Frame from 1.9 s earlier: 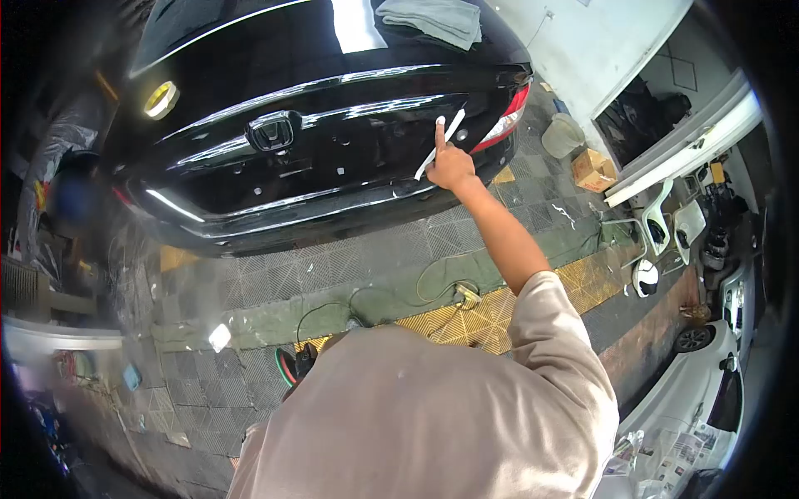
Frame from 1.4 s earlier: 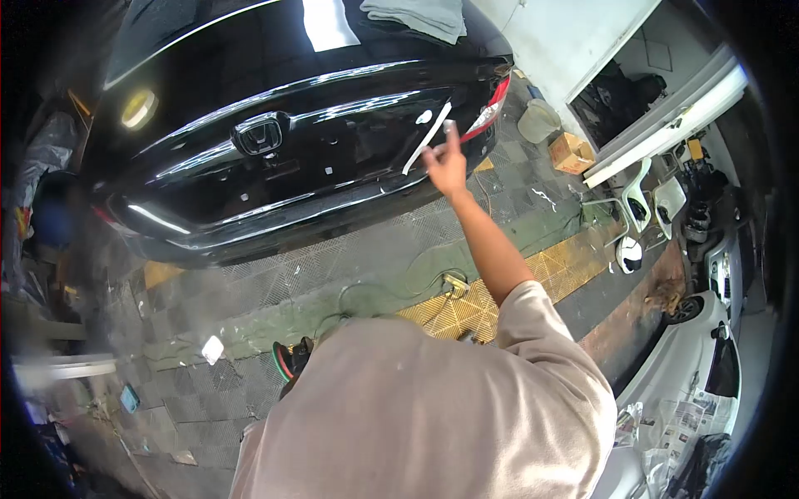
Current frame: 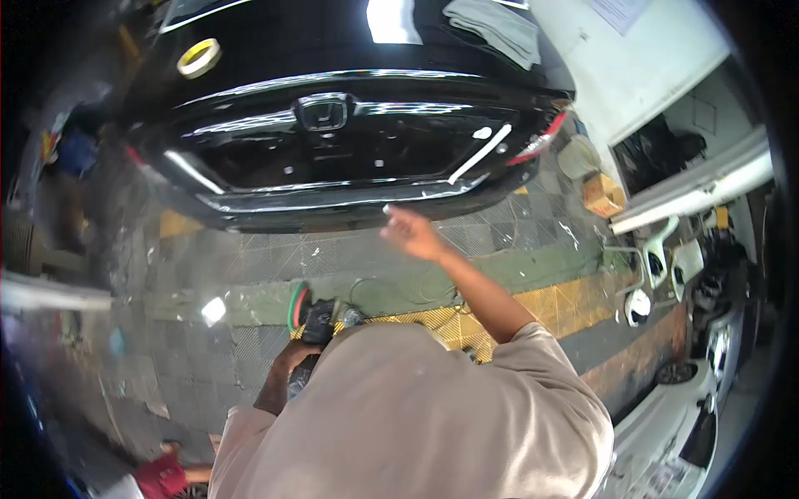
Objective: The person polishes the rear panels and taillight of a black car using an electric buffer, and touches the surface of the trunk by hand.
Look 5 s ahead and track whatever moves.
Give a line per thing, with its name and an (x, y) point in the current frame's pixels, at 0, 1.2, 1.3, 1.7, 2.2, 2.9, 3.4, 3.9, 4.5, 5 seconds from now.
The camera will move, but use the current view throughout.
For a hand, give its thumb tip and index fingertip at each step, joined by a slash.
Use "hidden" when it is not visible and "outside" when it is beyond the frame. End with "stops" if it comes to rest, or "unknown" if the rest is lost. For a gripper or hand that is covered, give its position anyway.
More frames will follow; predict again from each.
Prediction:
electric buffer with green pad: (312, 334) (481, 295) (515, 278) (526, 291) (484, 245) (506, 195) (509, 193) stops
left hand: (324, 352)/(319, 343) (480, 376)/(475, 331) (512, 366)/(510, 308) (521, 402)/(546, 330) (522, 281)/(522, 252) (532, 211)/(537, 193) (535, 204)/(538, 189) stops
right hand: (385, 231)/(393, 199) (465, 329)/(458, 309) (460, 334)/(450, 312) (484, 346)/(485, 323) (524, 301)/(524, 281) (555, 256)/(557, 235) (561, 250)/(563, 231) stops

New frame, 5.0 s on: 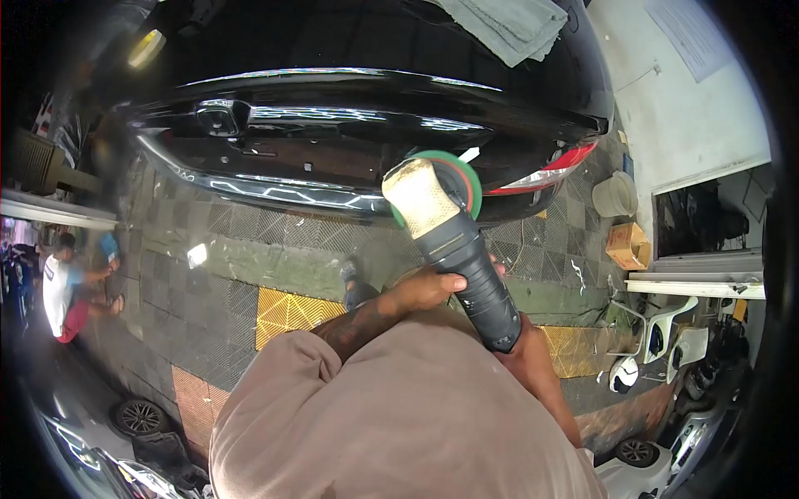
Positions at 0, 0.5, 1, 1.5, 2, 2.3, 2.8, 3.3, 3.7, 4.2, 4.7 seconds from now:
left hand: (466, 285)/(495, 257) (452, 284)/(480, 258) (460, 286)/(490, 259) (449, 282)/(480, 256) (453, 278)/(482, 247) (461, 277)/(488, 249) (473, 282)/(502, 256) (468, 276)/(497, 247) (476, 276)/(501, 249) (481, 280)/(504, 251) (472, 280)/(495, 252)

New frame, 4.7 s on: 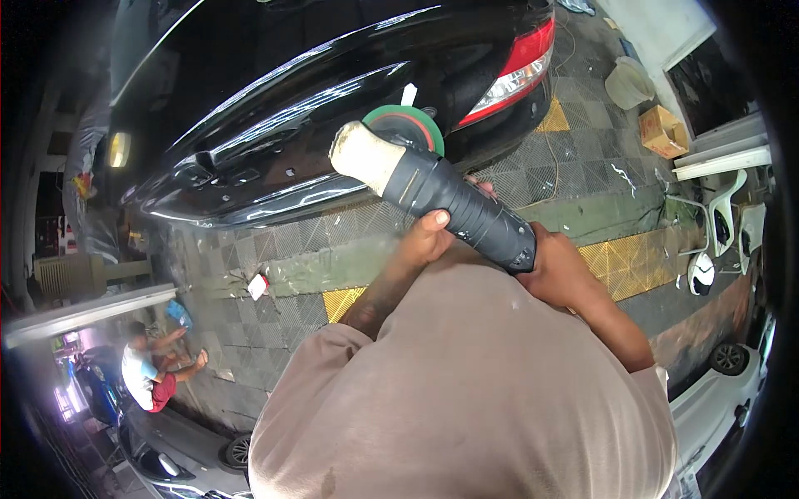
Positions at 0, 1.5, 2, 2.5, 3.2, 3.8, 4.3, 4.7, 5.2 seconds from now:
electric buffer with green pad: (423, 183) (422, 186) (423, 193) (421, 191) (415, 200) (415, 191) (404, 178) (396, 183) (393, 186)
left hand: (446, 215)/(473, 176) (444, 215)/(470, 178) (443, 221)/(468, 183) (440, 218)/(471, 185) (431, 219)/(460, 190) (431, 217)/(462, 182) (423, 216)/(439, 172) (414, 220)/(422, 173) (410, 215)/(424, 174)
right hand: (521, 271)/(529, 236) (516, 267)/(528, 236) (518, 275)/(527, 240) (516, 276)/(524, 241) (509, 276)/(518, 240) (510, 269)/(515, 220) (495, 256)/(499, 215) (493, 249)/(493, 206) (482, 243)/(484, 206)

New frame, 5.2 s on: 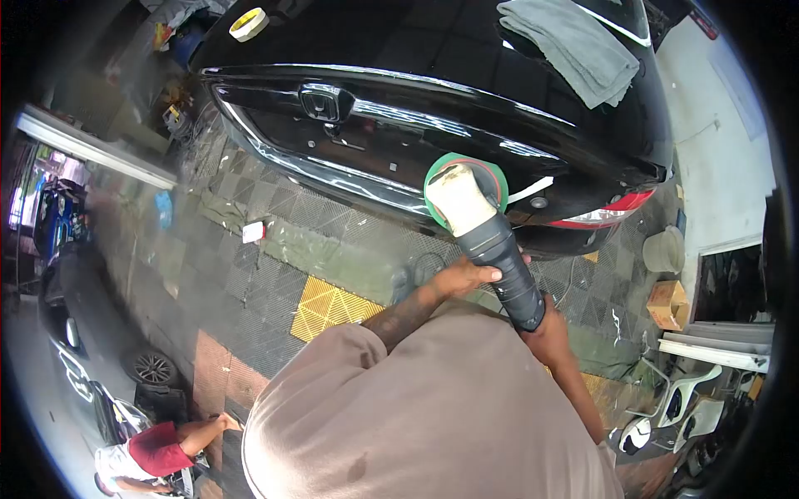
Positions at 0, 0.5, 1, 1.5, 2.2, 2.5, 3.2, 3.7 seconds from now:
electric buffer with green pad: (486, 241) (469, 231) (461, 227) (493, 240) (496, 246) (504, 251) (359, 274) (276, 324)
left hand: (499, 275)/(519, 248) (484, 263)/(500, 236) (481, 262)/(497, 234) (506, 277)/(525, 253) (508, 284)/(529, 262) (514, 289)/(535, 268) (405, 315)/(400, 268) (302, 348)/(292, 304)
right hand: (521, 323)/(537, 296) (508, 315)/(525, 285) (508, 311)/(523, 280) (516, 327)/(535, 299) (516, 333)/(536, 306) (521, 345)/(542, 319) (447, 318)/(438, 279) (368, 339)/(349, 303)

